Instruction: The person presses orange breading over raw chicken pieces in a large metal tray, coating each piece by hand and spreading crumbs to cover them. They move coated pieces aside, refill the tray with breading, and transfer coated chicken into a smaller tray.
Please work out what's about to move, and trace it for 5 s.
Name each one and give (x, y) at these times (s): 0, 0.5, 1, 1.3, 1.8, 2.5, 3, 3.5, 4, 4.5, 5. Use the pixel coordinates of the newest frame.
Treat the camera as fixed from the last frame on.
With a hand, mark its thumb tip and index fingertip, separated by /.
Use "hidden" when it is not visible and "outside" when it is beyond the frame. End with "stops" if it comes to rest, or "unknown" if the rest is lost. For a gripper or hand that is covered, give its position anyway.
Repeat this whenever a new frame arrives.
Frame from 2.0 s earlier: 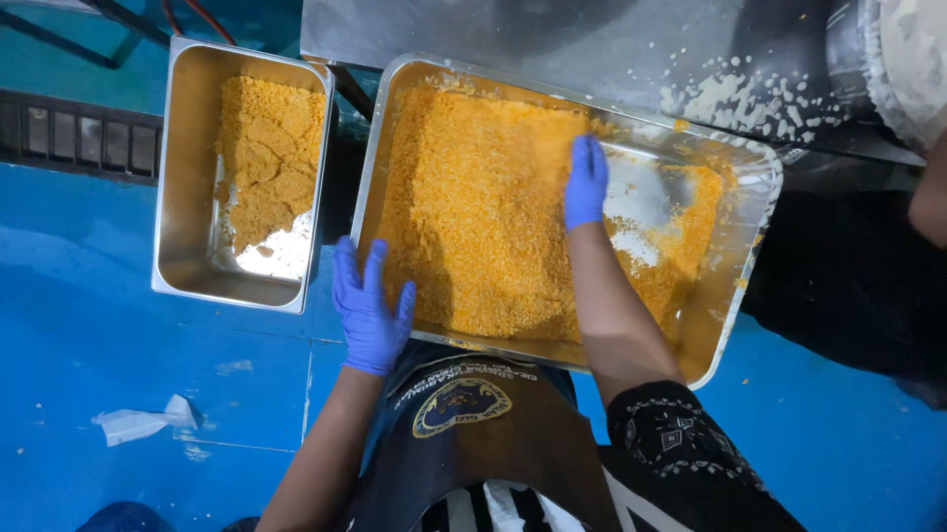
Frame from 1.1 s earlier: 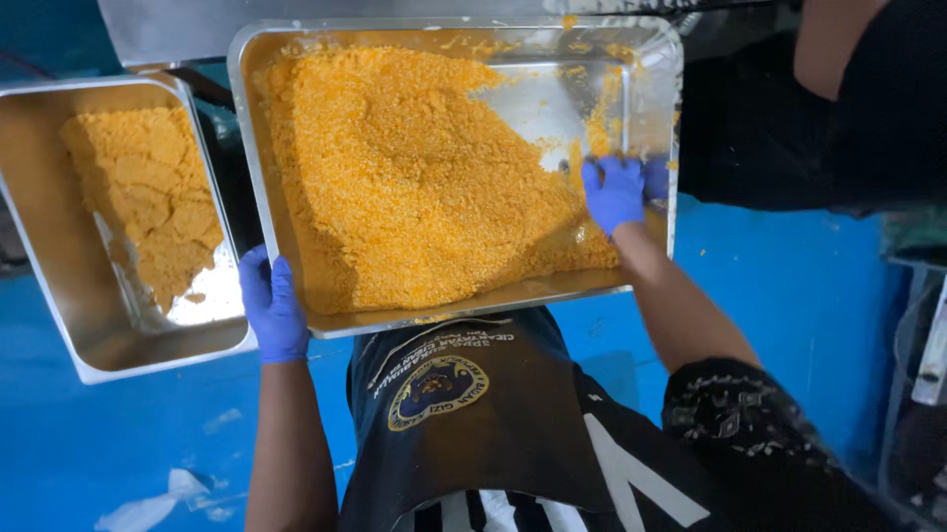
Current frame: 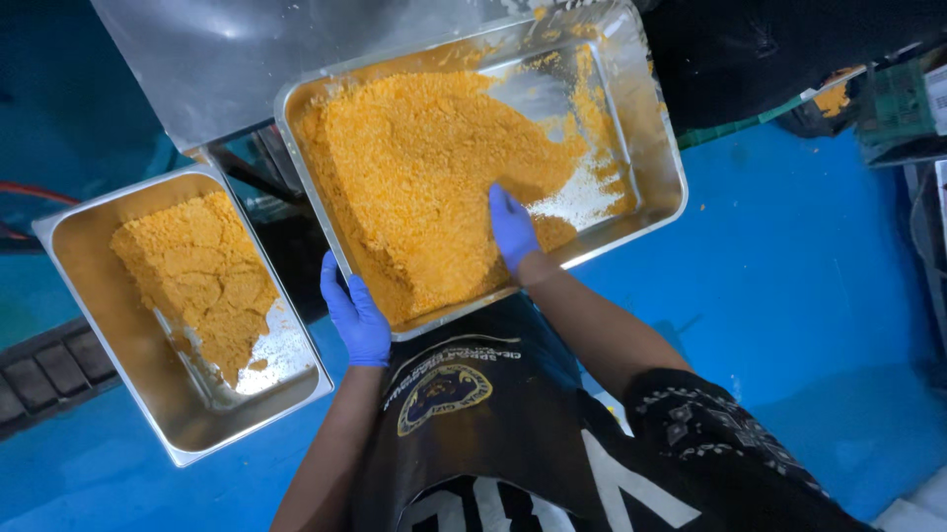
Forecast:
large heap of loose orange breadcrumbs: (422, 185) (441, 185) (422, 182) (421, 180) (437, 190) (424, 198) stops
smaller batch of clumpy orange breadcrumbs: (200, 278) (200, 278) (200, 278) (200, 278) (200, 278) (200, 278) (200, 278) (200, 278) (200, 278) (201, 269) (225, 282)
left hand: (356, 278)/(332, 256) (358, 273)/(334, 252) (359, 268)/(330, 251) (378, 292)/(338, 290) (394, 379)/(376, 379) (391, 392)/(385, 391) (398, 410)/(391, 419) (401, 453)/(404, 453) (243, 480)/(235, 479) (252, 421)/(277, 412) (275, 433)/(300, 428)
right hand: (494, 184)/(486, 186) (548, 101)/(545, 91) (445, 152)/(431, 133) (491, 68)/(484, 63) (448, 140)/(430, 135) (592, 201)/(595, 196) (510, 140)/(505, 128) (436, 94)/(432, 76) (241, 340)/(226, 326) (214, 322)/(193, 284) (203, 259)/(198, 217)

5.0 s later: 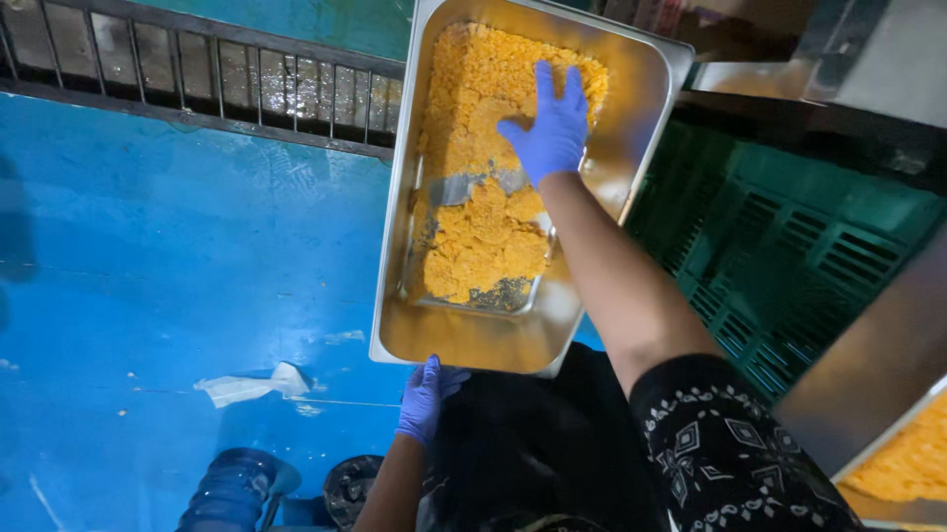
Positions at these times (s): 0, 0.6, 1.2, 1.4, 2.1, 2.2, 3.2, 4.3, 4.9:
smaller batch of clumpy orange breadcrumbs: (496, 170) (495, 158) (483, 159) (483, 149) (496, 155) (488, 157) (476, 171) (475, 180) (475, 180)
left hand: (433, 355)/(453, 360) (446, 365)/(436, 352) (460, 368)/(458, 364) (476, 244)/(452, 203) (479, 87)/(444, 36) (479, 80)/(453, 33) (446, 142)/(476, 113) outside (532, 190)/(525, 175)
right hand: (499, 129)/(537, 73) (471, 218)/(494, 177) (526, 96)/(545, 63) (537, 67)/(563, 38) (559, 72)/(580, 42) (526, 77)/(536, 42) (539, 141)/(511, 117) outside (560, 151)/(556, 153)

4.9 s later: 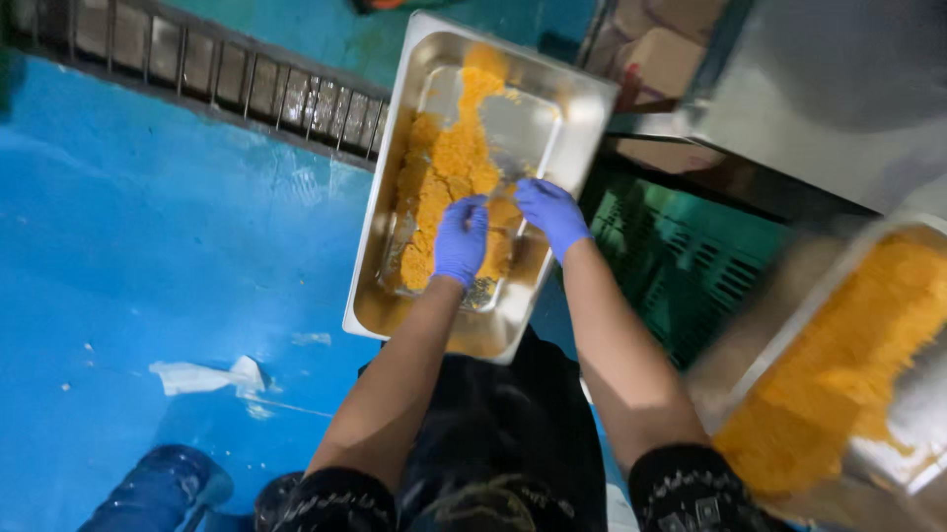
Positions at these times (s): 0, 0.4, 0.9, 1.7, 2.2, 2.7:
smaller batch of clumpy orange breadcrumbs: (451, 185) (468, 204) (458, 183) (457, 196) (445, 227) (448, 230)
left hand: (488, 199)/(485, 189) (461, 161)/(435, 127) (463, 231)/(454, 192) (402, 136)/(375, 94) (394, 140)/(380, 108) (398, 135)/(386, 102)
right hand: (512, 170)/(510, 173) (478, 118)/(464, 130) (470, 190)/(472, 187) (437, 148)/(491, 82) (414, 153)/(420, 93) (433, 151)/(425, 137)

